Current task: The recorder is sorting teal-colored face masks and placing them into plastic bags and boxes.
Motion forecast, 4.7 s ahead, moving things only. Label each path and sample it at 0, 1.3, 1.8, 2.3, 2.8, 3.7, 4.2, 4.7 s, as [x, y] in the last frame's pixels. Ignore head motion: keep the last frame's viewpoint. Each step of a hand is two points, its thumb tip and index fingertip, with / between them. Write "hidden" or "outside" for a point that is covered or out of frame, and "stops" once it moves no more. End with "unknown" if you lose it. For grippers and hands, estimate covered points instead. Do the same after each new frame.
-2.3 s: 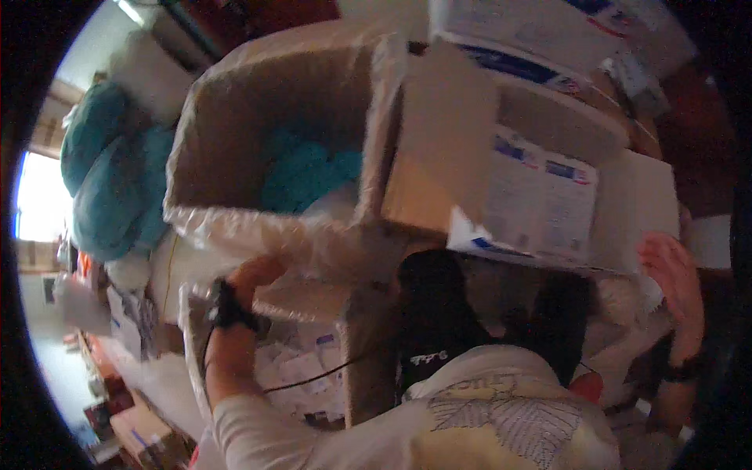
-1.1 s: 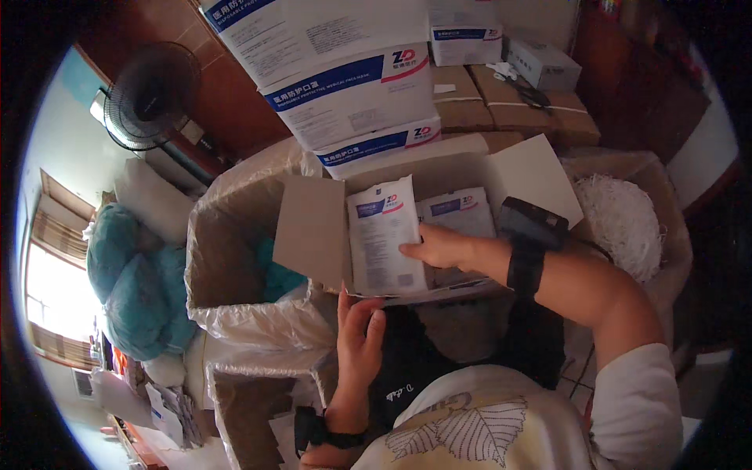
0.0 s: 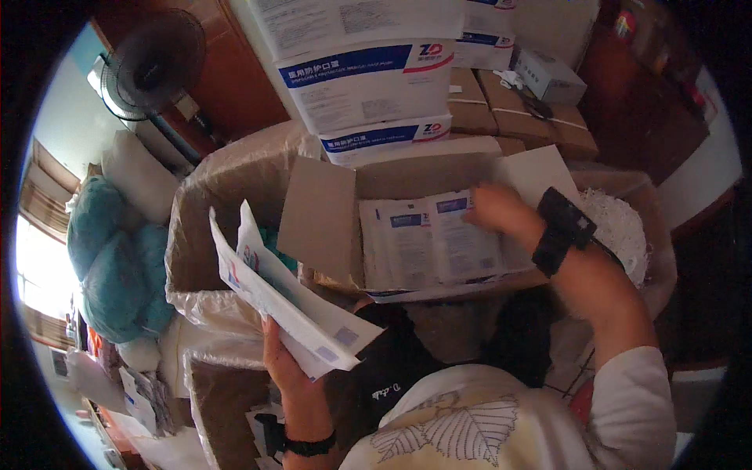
stack of white mask packets: [288, 296] [412, 254] [438, 292] [357, 307] [352, 322] [432, 399] [425, 404] [416, 405]
white mask packet: [465, 237] [560, 176] hidden hidden hidden hidden hidden hidden
left hand: [271, 318]/[284, 291] [386, 277]/[381, 257] [415, 311]/[401, 288] [348, 335]/[330, 313] [348, 352]/[327, 334] [420, 376]/[418, 371] [419, 373]/[415, 376] [417, 369]/[419, 371]
right hand: [464, 217]/[472, 193] [598, 135]/[592, 104] [467, 248]/[476, 192] [435, 338]/[438, 317] [414, 336]/[423, 326] [445, 374]/[447, 347] [432, 376]/[443, 365] [439, 391]/[446, 376]

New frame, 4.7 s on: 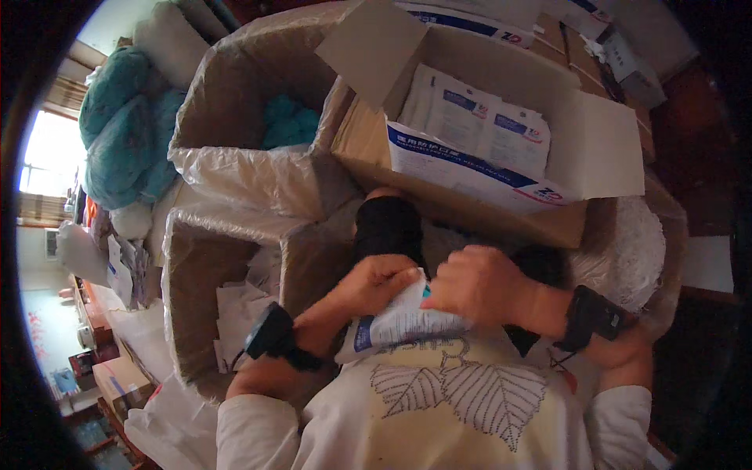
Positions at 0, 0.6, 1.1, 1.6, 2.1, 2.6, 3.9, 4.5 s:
stack of white mask packets: [402, 320] [408, 313] [412, 310] [415, 310] [408, 295] [411, 294] [395, 290] [406, 289]
bunch of teal face masks: hidden hidden [427, 287] [422, 283] [421, 276] [430, 270] [456, 310] [488, 220]
left hand: [416, 278]/[416, 281] [414, 259]/[408, 260] [418, 255]/[414, 263] [406, 244]/[401, 253] [400, 254]/[393, 257] [398, 254]/[394, 258] [377, 260]/[376, 260] [375, 259]/[373, 260]
right hand: [435, 311]/[448, 297] [419, 298]/[439, 291] [439, 321]/[458, 322] [455, 350]/[470, 337] [434, 287]/[446, 278] [447, 271]/[444, 258] [425, 270]/[423, 266] [507, 231]/[503, 222]

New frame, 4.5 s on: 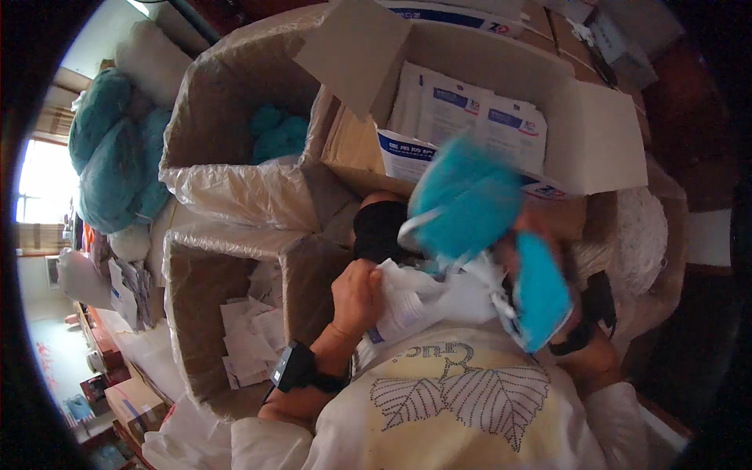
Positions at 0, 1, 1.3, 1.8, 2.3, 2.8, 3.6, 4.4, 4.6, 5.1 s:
stack of white mask packets: [409, 297] [396, 306] [396, 306] [273, 302] hidden hidden hidden hidden hidden hidden
bunch of teal face masks: [488, 223] [471, 320] [464, 319] [503, 150] [491, 255] [545, 270] [501, 252] [482, 234] [485, 209] [555, 119]
left hand: [375, 270]/[373, 271] [378, 286]/[378, 281] [379, 282]/[379, 276] [219, 306]/[223, 301] [381, 269]/[367, 176] [496, 295]/[507, 253] [457, 240]/[475, 213] [468, 251]/[451, 212] [433, 249]/[416, 185] [391, 149]/[343, 6]
right hand: [507, 234]/[504, 224] [434, 281]/[433, 274] [423, 282]/[425, 274] [531, 180]/[519, 189] [536, 254]/[532, 249] [581, 250]/[572, 235] [532, 203]/[533, 208] [524, 176]/[530, 168] [550, 201]/[564, 145] [617, 237]/[599, 104]

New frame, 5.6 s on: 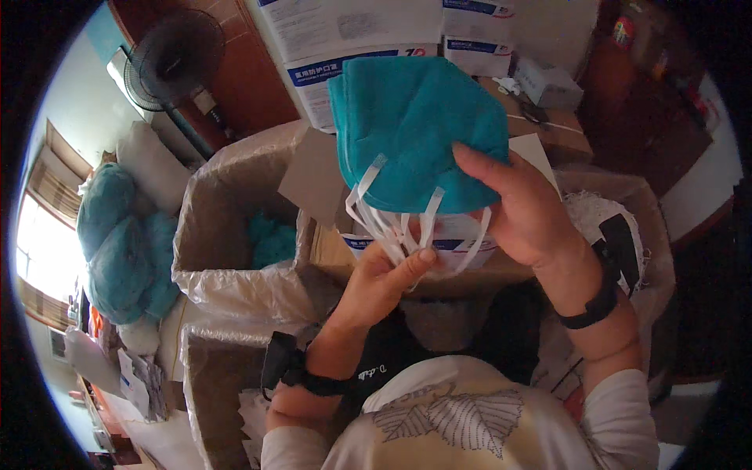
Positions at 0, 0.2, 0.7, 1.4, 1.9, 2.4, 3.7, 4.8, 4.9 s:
bunch of teal face masks: [421, 135] [472, 110] [463, 139] [614, 96] [495, 136] [439, 155] [336, 307] [371, 278] [375, 277]
left hand: [423, 255]/[425, 227] [370, 269]/[379, 261] [340, 262]/[336, 226] [397, 274]/[414, 279] [412, 290]/[410, 254] [461, 260]/[488, 197] [355, 271]/[408, 277] [361, 289]/[387, 277] [361, 289]/[386, 281]
right hand: [475, 149]/[446, 143] [518, 126]/[488, 119] [503, 158]/[484, 146] [612, 124]/[603, 94] [549, 138]/[530, 122] [496, 150]/[474, 138] [402, 322]/[395, 327] [392, 317]/[389, 299] [390, 316]/[386, 295]

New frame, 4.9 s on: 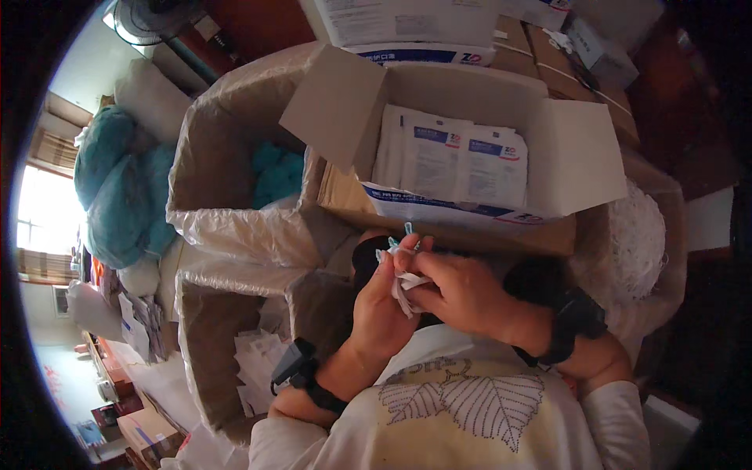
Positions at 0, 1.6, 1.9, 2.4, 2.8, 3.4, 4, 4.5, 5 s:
bunch of teal face masks: [399, 241] [464, 337] [455, 345] [449, 267] [437, 247] [433, 253] [413, 232] [397, 229] [421, 245]
left hand: [380, 255]/[413, 248] [433, 368]/[437, 397] [452, 392]/[453, 412] [378, 235]/[395, 245] [379, 236]/[398, 241] [373, 236]/[389, 243] [368, 244]/[401, 237] [364, 245]/[393, 256] [358, 237]/[380, 239]
right hand: [413, 292]/[410, 265] [491, 401]/[496, 393] [538, 402]/[542, 394] [504, 297]/[496, 312] [444, 290]/[446, 269] [443, 264]/[449, 257] [417, 289]/[420, 283] [413, 290]/[401, 288] [417, 304]/[415, 288]

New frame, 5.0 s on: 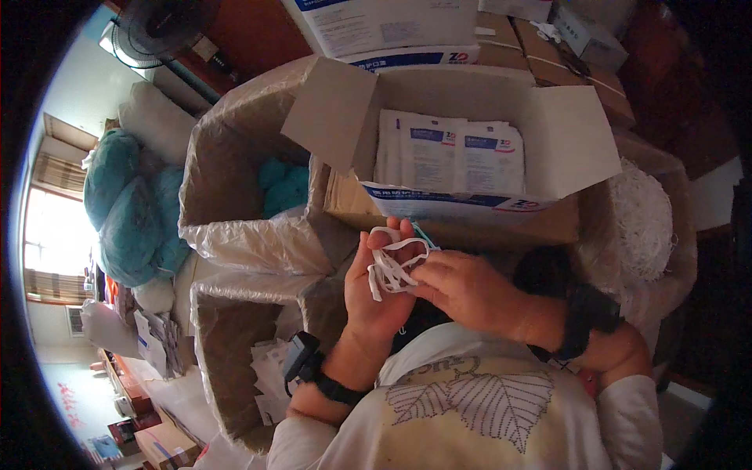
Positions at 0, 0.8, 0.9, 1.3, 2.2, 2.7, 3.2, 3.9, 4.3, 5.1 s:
bunch of teal face masks: [421, 237] [372, 231] [373, 235] [365, 246] [384, 252] [457, 269] [487, 325] [453, 352] [401, 295] [436, 332]
left hand: [360, 235]/[380, 234] [363, 240]/[393, 228] [365, 241]/[394, 227] [365, 251]/[388, 234] [396, 241]/[421, 238] [440, 259]/[471, 265] [472, 359]/[457, 393] [444, 387]/[434, 419] [330, 277]/[344, 306] [318, 218]/[378, 226]
right hand: [420, 294]/[418, 280] [411, 278]/[407, 290] [409, 273]/[399, 284] [407, 275]/[398, 277] [436, 292]/[435, 302] [463, 319]/[457, 331] [487, 389]/[493, 384] [556, 399]/[561, 394] [506, 285]/[498, 290] [449, 326]/[434, 305]

